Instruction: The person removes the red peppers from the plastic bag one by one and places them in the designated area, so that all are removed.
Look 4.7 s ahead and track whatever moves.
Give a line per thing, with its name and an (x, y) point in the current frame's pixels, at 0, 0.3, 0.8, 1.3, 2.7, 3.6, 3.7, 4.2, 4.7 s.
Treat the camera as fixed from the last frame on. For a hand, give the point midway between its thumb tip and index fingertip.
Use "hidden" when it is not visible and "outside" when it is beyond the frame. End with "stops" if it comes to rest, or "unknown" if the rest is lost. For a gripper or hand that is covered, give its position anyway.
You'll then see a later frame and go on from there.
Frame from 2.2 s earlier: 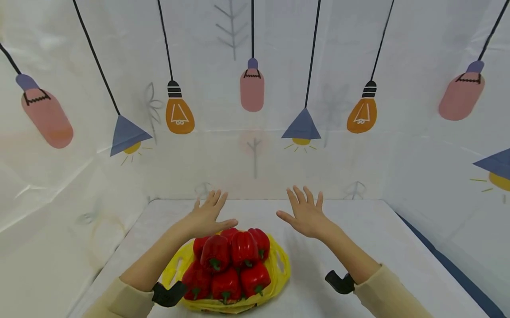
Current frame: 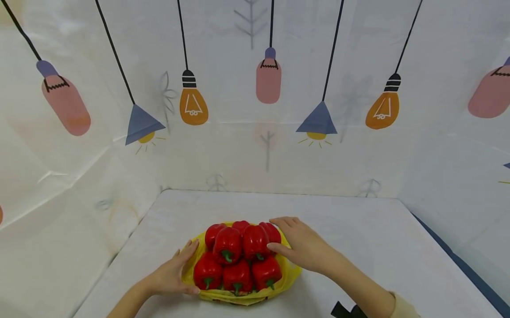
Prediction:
red bell pepper: (255, 243) (255, 243) (254, 242) (255, 242) (272, 218) (296, 207) (300, 206) (321, 203) (335, 203)
right hand: (270, 237) (256, 235) (247, 245) (247, 247) (267, 220) (291, 209) (296, 209) (318, 206) (332, 205)

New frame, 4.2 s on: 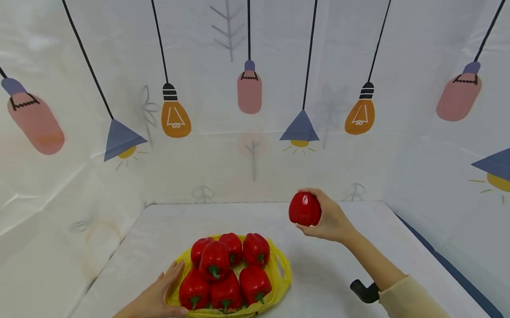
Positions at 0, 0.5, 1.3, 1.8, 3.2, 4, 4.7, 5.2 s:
red bell pepper: (304, 209) (318, 208) (307, 226) (301, 232) stops
right hand: (302, 212) (315, 211) (303, 231) (299, 235) (296, 222) (276, 217) (244, 226) (219, 240)

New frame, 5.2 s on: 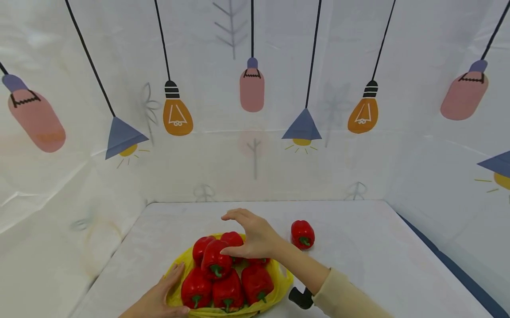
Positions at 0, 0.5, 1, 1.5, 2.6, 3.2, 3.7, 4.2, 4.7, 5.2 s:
red bell pepper: (217, 259) (217, 259) (216, 257) (217, 255) (237, 221) (254, 218) (273, 215) (297, 213) (316, 212) (330, 213)
right hand: (221, 239) (207, 253) (208, 257) (211, 256) (230, 224) (249, 220) (270, 217) (295, 214) (316, 213) (328, 214)

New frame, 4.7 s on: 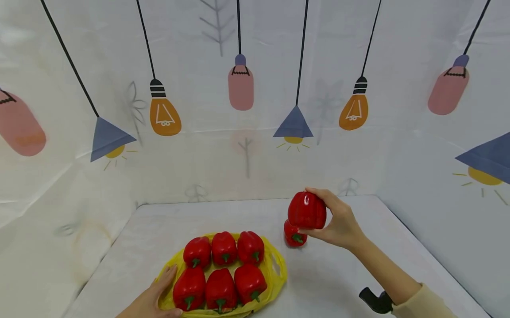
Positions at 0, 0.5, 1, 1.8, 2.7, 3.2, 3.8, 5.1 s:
red bell pepper: (307, 211) (321, 213) (327, 217) (322, 230) (317, 232) stops
right hand: (306, 213) (319, 213) (326, 218) (319, 231) (314, 231) (318, 223) (313, 218) (246, 264)

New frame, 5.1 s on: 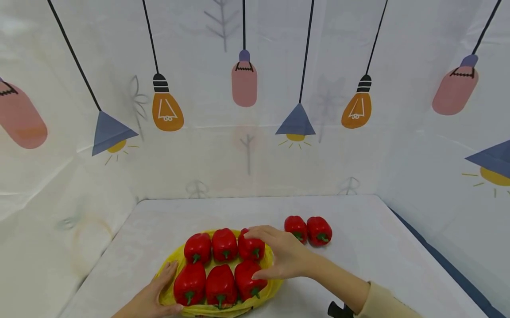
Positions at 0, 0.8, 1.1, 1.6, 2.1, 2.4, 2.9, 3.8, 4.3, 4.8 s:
red bell pepper: (250, 278) (250, 278) (250, 278) (247, 280) (249, 267) (254, 253) (265, 242) (288, 231) (310, 228) (329, 225)
right hand: (247, 260) (238, 275) (237, 281) (236, 285) (239, 271) (246, 256) (257, 246) (282, 235) (304, 231) (326, 228)

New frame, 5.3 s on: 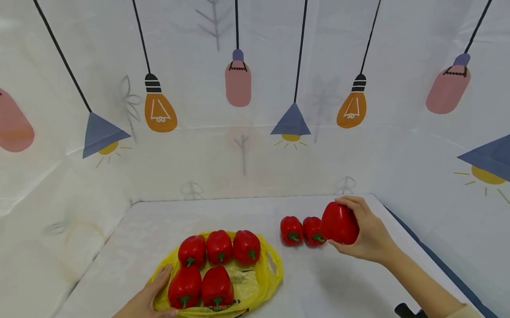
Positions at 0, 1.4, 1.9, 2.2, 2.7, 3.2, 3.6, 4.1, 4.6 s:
red bell pepper: (340, 223) (340, 227) (337, 232) stops
right hand: (338, 225) (338, 229) (335, 234) (334, 236) (336, 228) (334, 219) (322, 219) (304, 220) (281, 227)

